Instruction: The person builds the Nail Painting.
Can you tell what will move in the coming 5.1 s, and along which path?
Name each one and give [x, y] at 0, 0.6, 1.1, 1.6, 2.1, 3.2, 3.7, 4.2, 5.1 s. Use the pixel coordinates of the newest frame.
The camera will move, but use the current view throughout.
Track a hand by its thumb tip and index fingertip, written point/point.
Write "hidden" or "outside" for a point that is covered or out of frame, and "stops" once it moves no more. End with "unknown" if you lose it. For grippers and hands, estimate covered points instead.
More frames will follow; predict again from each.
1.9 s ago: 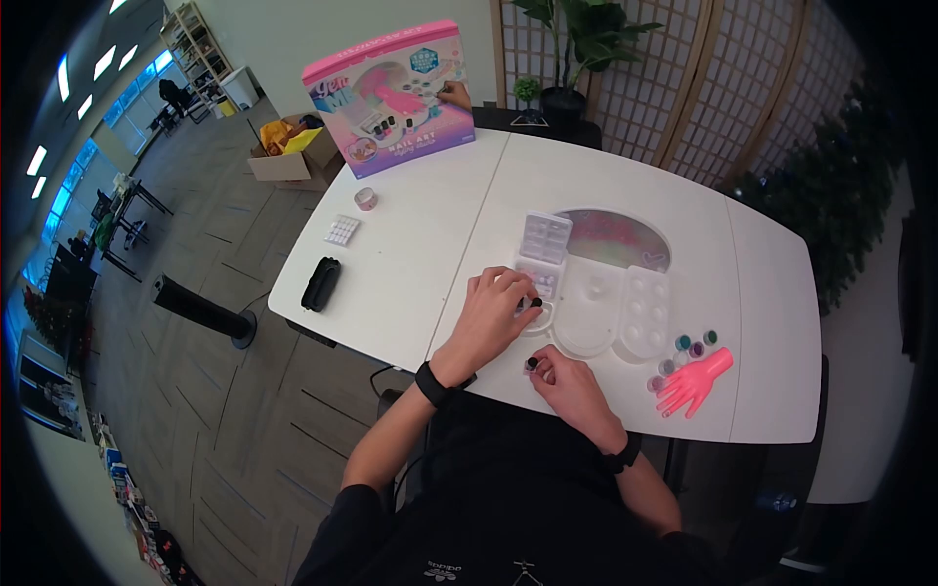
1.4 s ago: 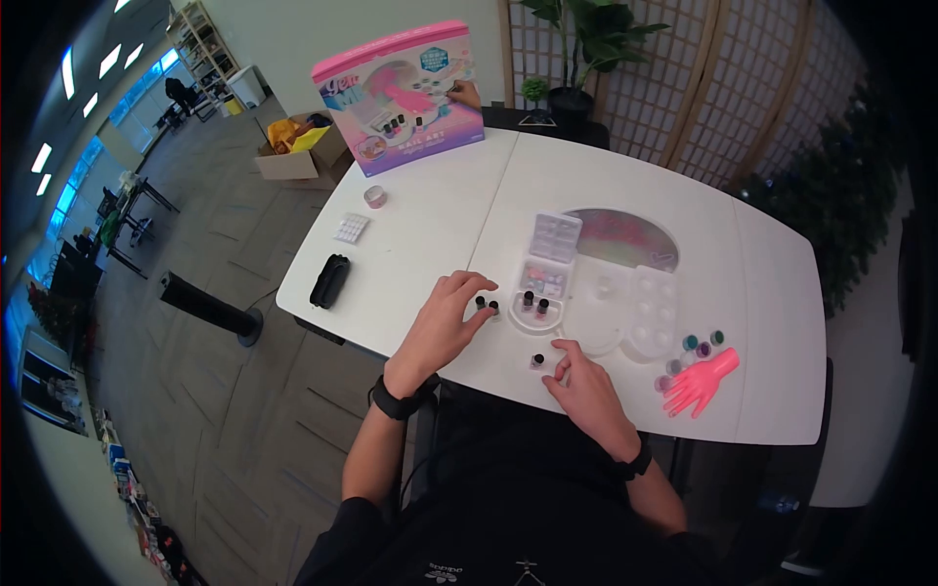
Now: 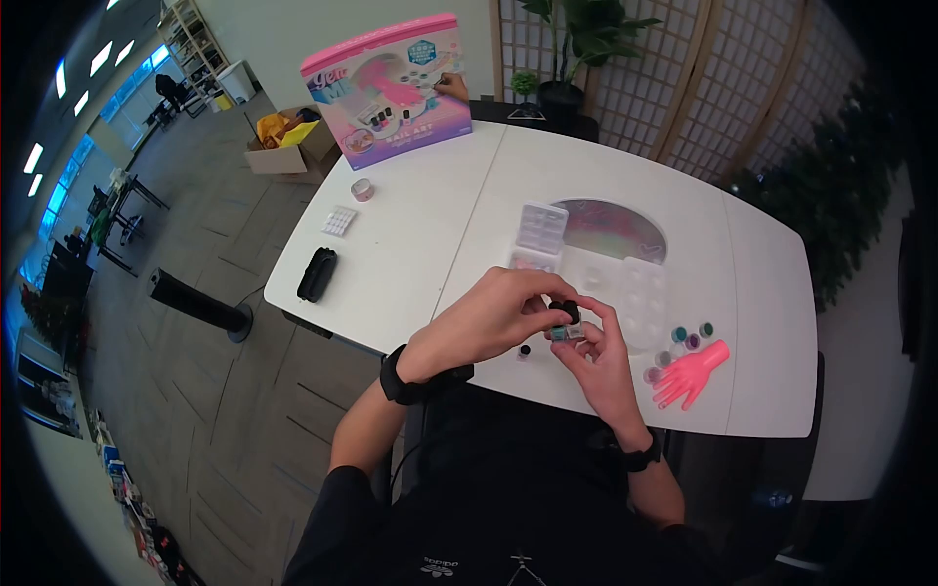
teal nail polish bottle: [563, 331] [617, 360] [615, 369] stops
black-capped nail polish bottle: [569, 311] [547, 286] [536, 293] stops
purple glitter pot: [693, 341] [693, 341] [693, 341] [693, 341] [693, 341] [665, 289] [638, 272] stops
left hand: [564, 320]/[570, 299] [544, 298]/[547, 283] [531, 302]/[535, 289] [538, 309]/[555, 272] [609, 385]/[625, 377] [620, 407]/[641, 394] [602, 377]/[620, 360] [574, 369]/[600, 338] [578, 364]/[601, 339]
right hand: [551, 346]/[573, 301] [605, 371]/[614, 356] [610, 378]/[617, 366] [610, 382]/[624, 356] [699, 372]/[704, 367] [668, 300]/[674, 284] [640, 283]/[645, 269] [639, 279]/[643, 270] [707, 336]/[712, 330]

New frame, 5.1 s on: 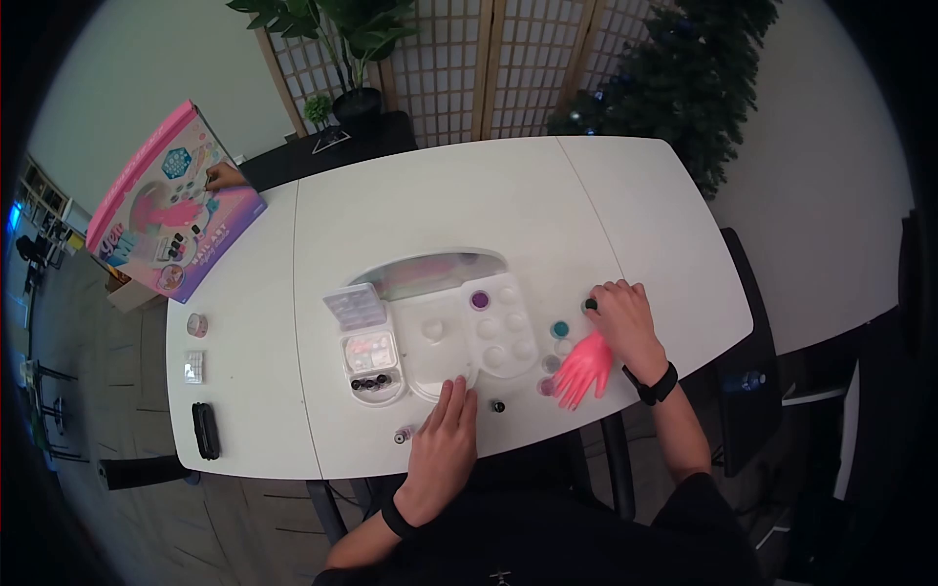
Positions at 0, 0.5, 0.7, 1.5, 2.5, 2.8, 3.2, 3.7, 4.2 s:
green glitter pot: [591, 305] [521, 294] [509, 293] stops
pink glitter pot: [548, 387] [548, 387] [548, 387] [547, 386] [488, 328] stops
right hand: [593, 312]/[597, 303] [528, 306]/[526, 289] [516, 304]/[513, 289] [552, 378]/[549, 362] [497, 337]/[495, 325] [494, 333]/[491, 325] [535, 326]/[528, 311] [563, 334]/[571, 324] [555, 333]/[563, 323]

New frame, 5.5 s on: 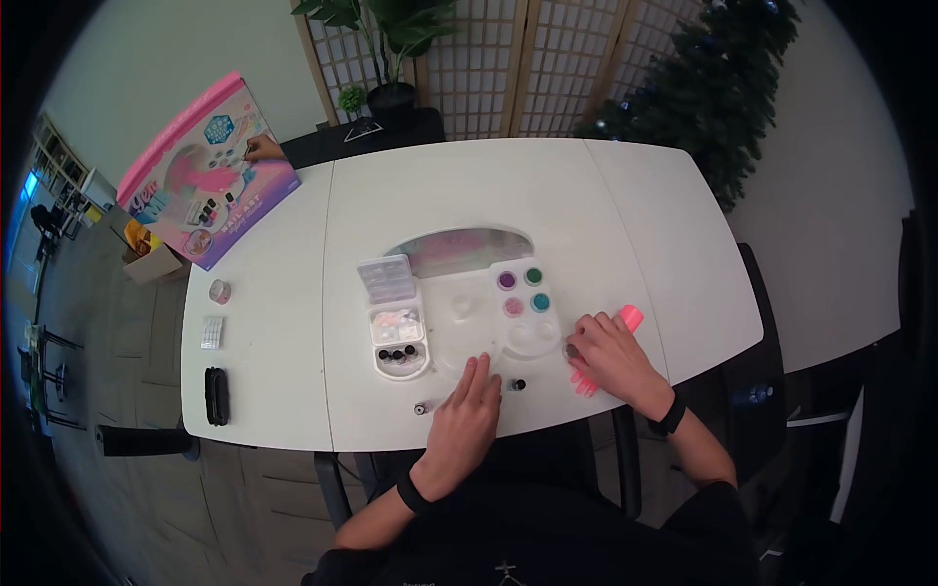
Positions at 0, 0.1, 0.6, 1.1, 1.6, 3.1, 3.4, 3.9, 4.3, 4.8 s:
pink practice hand: [610, 344] [610, 344] [610, 344] [610, 344] [610, 344] [612, 346] [601, 340] [473, 327] [411, 322] [400, 315]
silver glitter pot: [572, 350] [571, 350] [524, 332] [518, 333] [518, 334] [518, 334] [518, 334] hidden hidden hidden
white glitter pot: hidden hidden hidden hidden [583, 333] [545, 328] [545, 328] hidden hidden hidden
left hand: [494, 399]/[494, 381] [493, 399]/[494, 381] [491, 400]/[493, 381] [492, 400]/[494, 380] [491, 400]/[494, 381] [494, 400]/[495, 381] [498, 398]/[496, 378] [458, 370]/[458, 340] [436, 344]/[444, 308] [439, 339]/[450, 301]
right hand: [575, 360]/[577, 348] [574, 360]/[576, 347] [530, 345]/[525, 327] [529, 346]/[523, 332] [588, 344]/[588, 329] [616, 363]/[632, 371] [614, 355]/[624, 364] [534, 331]/[554, 333] [498, 324]/[519, 323] [491, 321]/[513, 320]

